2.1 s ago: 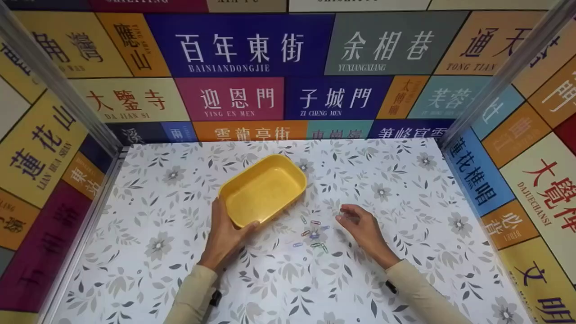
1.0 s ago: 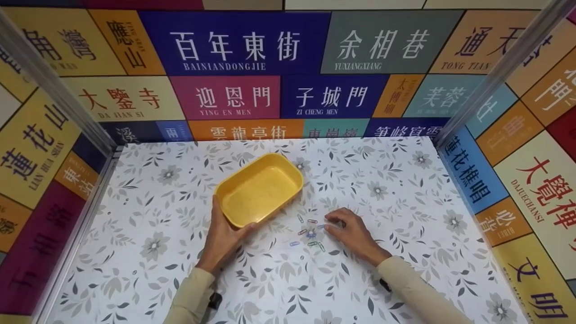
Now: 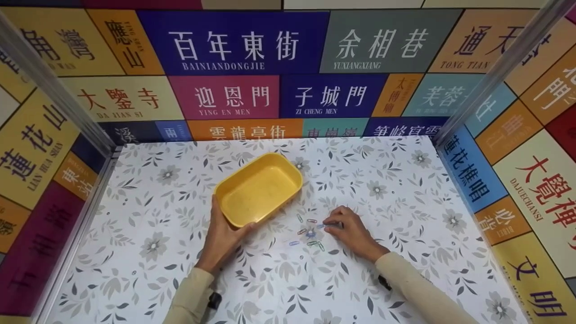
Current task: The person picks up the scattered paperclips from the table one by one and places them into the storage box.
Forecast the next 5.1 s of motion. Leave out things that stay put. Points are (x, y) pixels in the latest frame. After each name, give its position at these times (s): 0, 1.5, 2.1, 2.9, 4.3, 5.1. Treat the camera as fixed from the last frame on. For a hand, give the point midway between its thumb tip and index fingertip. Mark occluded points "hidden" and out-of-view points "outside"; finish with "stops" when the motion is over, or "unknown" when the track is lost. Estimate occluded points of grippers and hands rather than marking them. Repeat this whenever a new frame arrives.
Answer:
blue paperclip: (320, 226) (319, 227) (321, 229) (318, 223) (300, 207) (284, 200)
right hand: (329, 222) (329, 224) (331, 226) (328, 221) (309, 203) (294, 197)

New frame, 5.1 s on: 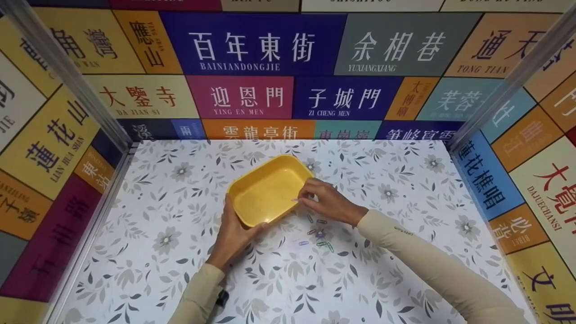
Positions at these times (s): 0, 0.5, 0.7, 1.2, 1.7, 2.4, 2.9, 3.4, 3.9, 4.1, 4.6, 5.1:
blue paperclip: (295, 200) (287, 197) (286, 199) (279, 202) (274, 207) stops
right hand: (305, 197) (297, 194) (296, 196) (287, 197) (279, 203) (289, 191) (300, 191) (311, 208) (322, 215) (323, 217) stops

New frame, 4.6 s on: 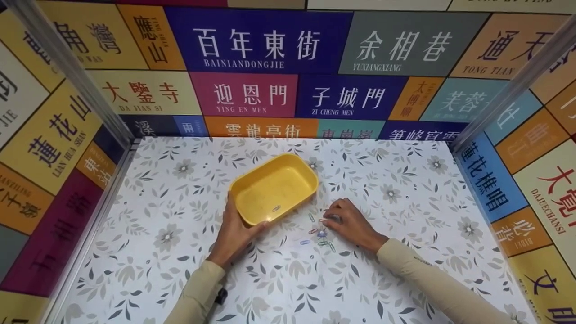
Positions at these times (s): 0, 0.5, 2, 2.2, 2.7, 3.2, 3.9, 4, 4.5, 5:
red paperclip: (322, 221) (322, 220) (321, 209) (320, 210) (318, 208) (311, 204) (301, 201) (300, 201) (295, 199) (292, 197)
right hand: (328, 217) (328, 218) (331, 207) (330, 206) (328, 204) (319, 202) (310, 199) (309, 199) (304, 198) (301, 193)

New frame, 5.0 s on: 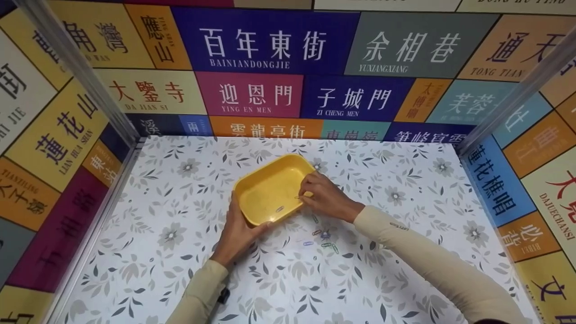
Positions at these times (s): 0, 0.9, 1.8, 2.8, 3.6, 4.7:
red paperclip: (296, 198) (290, 195) (284, 202) stops
right hand: (305, 194) (298, 190) (290, 195) (312, 190) (336, 204) (346, 216)

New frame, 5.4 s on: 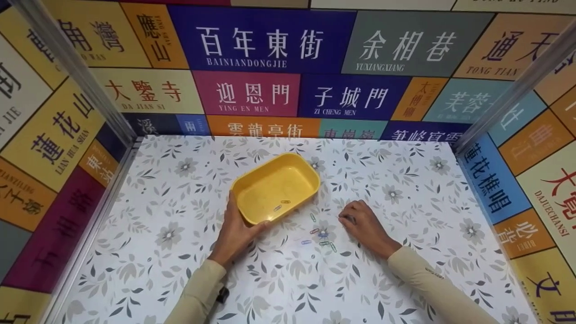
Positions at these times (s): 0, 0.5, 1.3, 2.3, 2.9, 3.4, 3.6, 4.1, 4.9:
pale pink paperclip: (337, 217) (337, 217) (328, 210) (309, 202) (298, 197) (291, 194) (289, 195) (286, 194) (281, 195)
right hand: (344, 215) (345, 215) (337, 210) (316, 199) (308, 195) (301, 192) (299, 192) (295, 191) (288, 191)

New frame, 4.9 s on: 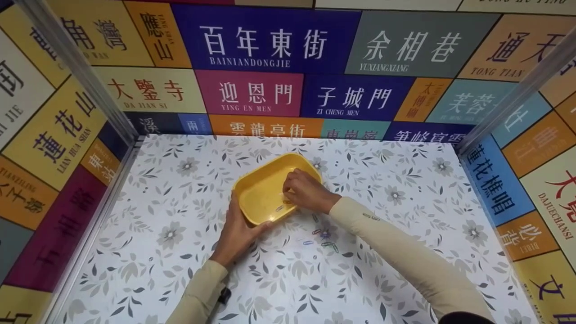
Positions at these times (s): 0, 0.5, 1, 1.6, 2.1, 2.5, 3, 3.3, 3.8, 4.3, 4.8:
right hand: (290, 191) (289, 192) (294, 192) (303, 200) (305, 214) (307, 215) (307, 215) (306, 214) (306, 214) (309, 216) (309, 219)

